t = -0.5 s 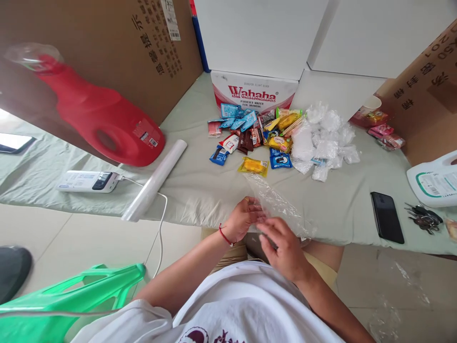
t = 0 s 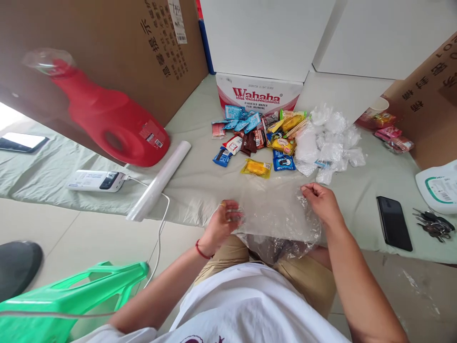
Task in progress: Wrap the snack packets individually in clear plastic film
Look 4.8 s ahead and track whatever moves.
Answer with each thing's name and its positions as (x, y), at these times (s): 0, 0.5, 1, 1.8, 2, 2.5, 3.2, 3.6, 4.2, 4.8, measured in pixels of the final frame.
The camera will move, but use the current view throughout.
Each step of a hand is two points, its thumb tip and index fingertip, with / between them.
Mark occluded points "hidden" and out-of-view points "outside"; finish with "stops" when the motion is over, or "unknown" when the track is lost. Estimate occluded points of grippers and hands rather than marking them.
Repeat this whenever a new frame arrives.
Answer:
clear plastic film sheet: (277, 215) (286, 214) (285, 220) (285, 220) (285, 220) (285, 220) (285, 220) (285, 220) (285, 220) (284, 216)
dark blue snack packet: (283, 162) (283, 162) (280, 159) (281, 171) (279, 168) (280, 202) (277, 196) (274, 197) (281, 206) (274, 208)
left hand: (242, 221)/(236, 205) (272, 202)/(276, 198) (270, 208)/(273, 194) (270, 208)/(272, 194) (270, 208)/(273, 194) (262, 199)/(268, 185) (260, 204)/(267, 193) (261, 205)/(268, 193) (259, 202)/(267, 193) (262, 206)/(268, 197)
right hand: (300, 188)/(299, 192) (303, 182)/(303, 186) (286, 159)/(280, 156) (283, 172)/(283, 163) (281, 175)/(280, 164) (283, 210)/(273, 192) (282, 184)/(283, 181) (273, 208)/(274, 186) (285, 210)/(274, 194) (277, 179)/(273, 171)

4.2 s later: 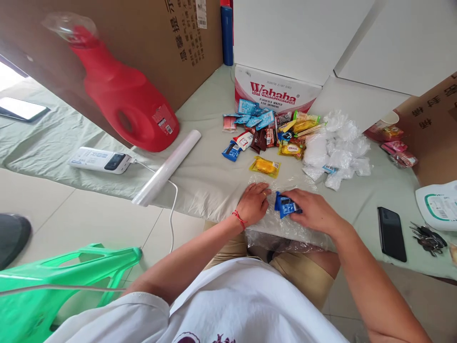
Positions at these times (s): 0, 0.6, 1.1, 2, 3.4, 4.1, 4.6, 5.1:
clear plastic film sheet: (287, 225) (289, 216) (288, 216) (292, 217) (276, 208) (273, 203) (286, 203) (283, 208)
dark blue snack packet: (287, 206) (281, 207) (280, 206) (280, 204) (275, 204) (275, 203) (281, 205) (280, 205)
left hand: (265, 200)/(273, 192) (268, 204)/(274, 196) (266, 223)/(276, 217) (274, 217)/(283, 213) (255, 196)/(252, 195) (265, 187)/(259, 186) (278, 200)/(282, 198) (279, 206)/(273, 194)
right hand: (291, 211)/(280, 194) (284, 180)/(280, 171) (292, 220)/(281, 220) (296, 241)/(285, 236) (282, 197)/(278, 193) (275, 203)/(269, 195) (286, 211)/(291, 190) (289, 223)/(293, 219)

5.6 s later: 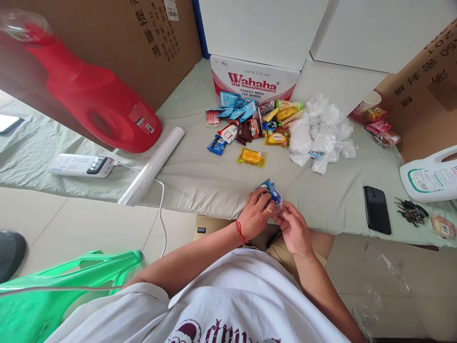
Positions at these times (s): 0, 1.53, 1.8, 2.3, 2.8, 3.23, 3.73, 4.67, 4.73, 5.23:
clear plastic film sheet: (272, 198) hidden (367, 128) stops
dark blue snack packet: (271, 194) hidden (367, 128) stops
clear plastic film sheet: (320, 166) (320, 166) (320, 166) (281, 186) (264, 195) (274, 199) (276, 194) (272, 191) (270, 190) (253, 190)
left hand: (270, 209)/(276, 207) (238, 189)/(243, 187) (240, 188)/(244, 188) (261, 190)/(259, 183) (245, 187)/(246, 187) (266, 191)/(264, 193) (263, 182)/(260, 188) (245, 176)/(240, 182) (243, 174)/(239, 181) (246, 174)/(241, 179)

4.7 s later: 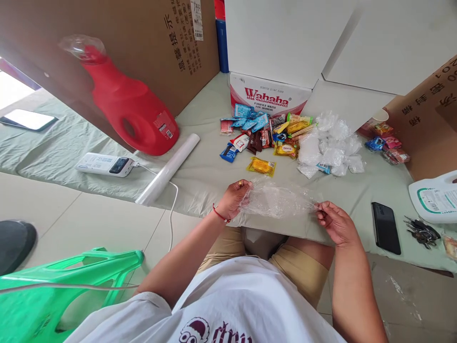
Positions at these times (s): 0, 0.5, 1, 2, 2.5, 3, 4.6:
clear plastic film sheet: (280, 200) (264, 199) (275, 209) (276, 203) (275, 206) (265, 204) (270, 206)
left hand: (255, 183)/(249, 189) (257, 183)/(252, 187) (273, 191)/(262, 202) (259, 186)/(256, 193) (251, 178)/(242, 180) (227, 199)/(217, 191) (258, 197)/(257, 182)
right hand: (323, 204)/(323, 209) (273, 188)/(269, 185) (292, 197)/(288, 195) (277, 224)/(299, 189) (280, 235)/(269, 239) (306, 240)/(298, 249) (273, 118)/(273, 127)

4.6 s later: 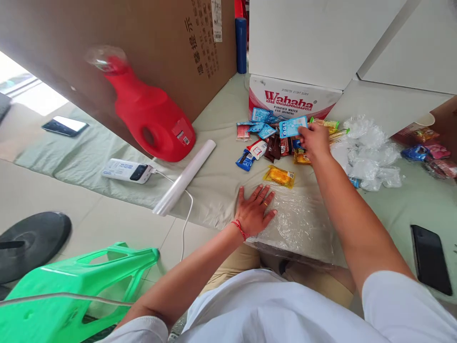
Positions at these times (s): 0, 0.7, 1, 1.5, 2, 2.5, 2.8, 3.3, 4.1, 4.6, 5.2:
clear plastic film sheet: (294, 224) (294, 224) (294, 224) (294, 224) (294, 224) (294, 224) (294, 224) (287, 222) (308, 232) (304, 227) (300, 230)
light blue snack sachet: (293, 127) (282, 216) (282, 216) (282, 216) (282, 216) (282, 216) (282, 216) (282, 216) hidden hidden hidden
yellow snack packet: (279, 176) (279, 176) (288, 159) (280, 215) (283, 217) (282, 223) (284, 212) (285, 212) (293, 211) (286, 212) (289, 212)
left hand: (276, 211)/(275, 193) (271, 206)/(274, 191) (271, 207)/(274, 191) (266, 205)/(271, 190) (265, 205)/(269, 190) (265, 205)/(268, 191) (265, 206)/(267, 191) (279, 181)/(279, 168) (289, 230)/(288, 220) (282, 229)/(283, 228) (278, 222)/(282, 224)
right hand: (297, 124)/(296, 134) (290, 180)/(293, 169) (287, 166)/(290, 156) (277, 225)/(276, 203) (281, 226)/(280, 210) (290, 225)/(280, 209) (284, 219)/(282, 200) (293, 224)/(282, 214) (297, 232)/(284, 221) (324, 228)/(310, 224) (313, 251)/(300, 247)

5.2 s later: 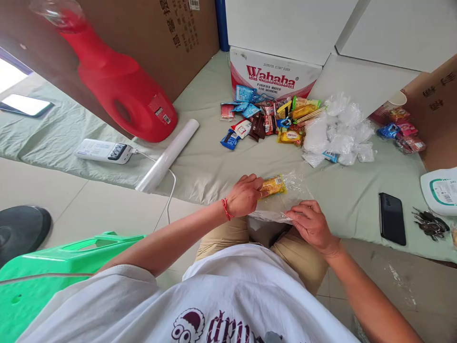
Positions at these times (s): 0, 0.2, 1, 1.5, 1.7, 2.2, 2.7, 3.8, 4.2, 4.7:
clear plastic film sheet: (280, 198) (278, 194) (268, 191) (256, 186) (266, 189) (273, 190) (273, 192) (253, 191) (254, 191) (269, 186)
yellow snack packet: (272, 187) (274, 187) (265, 187) (262, 187) (270, 190) (273, 190) (267, 189) (256, 190) (256, 191) (268, 188)
left hand: (261, 195)/(265, 197) (263, 195)/(264, 198) (254, 209)/(255, 187) (228, 178)/(231, 179) (265, 196)/(271, 193) (267, 192)/(272, 188) (265, 195)/(269, 192) (243, 186)/(236, 186) (252, 179)/(246, 178) (259, 183)/(255, 171)
right hand: (292, 217)/(281, 215) (289, 200)/(279, 201) (272, 179)/(272, 181) (271, 180)/(271, 185) (273, 180)/(271, 183) (300, 193)/(297, 184) (278, 192)/(267, 188) (270, 194)/(254, 186) (263, 190)/(254, 185) (274, 190)/(281, 172)

